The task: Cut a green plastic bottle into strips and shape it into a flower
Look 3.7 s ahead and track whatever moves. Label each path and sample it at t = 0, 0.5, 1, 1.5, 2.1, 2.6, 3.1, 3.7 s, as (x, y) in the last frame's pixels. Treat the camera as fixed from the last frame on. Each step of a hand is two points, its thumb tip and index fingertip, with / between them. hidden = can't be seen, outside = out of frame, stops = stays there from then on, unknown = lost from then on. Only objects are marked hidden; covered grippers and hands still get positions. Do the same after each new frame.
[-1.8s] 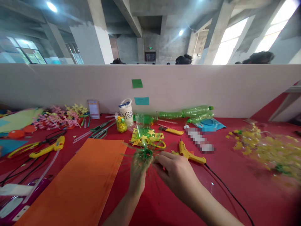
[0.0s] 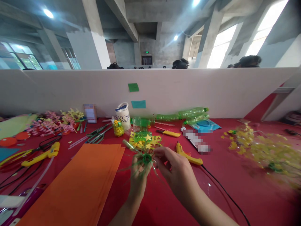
right hand: (159, 160)/(154, 156) (158, 159)/(154, 156) (159, 162)/(154, 163) (159, 162)/(158, 162) (171, 159)/(167, 160) (154, 164)/(154, 167) (156, 162)/(155, 161) (160, 159)/(157, 160)

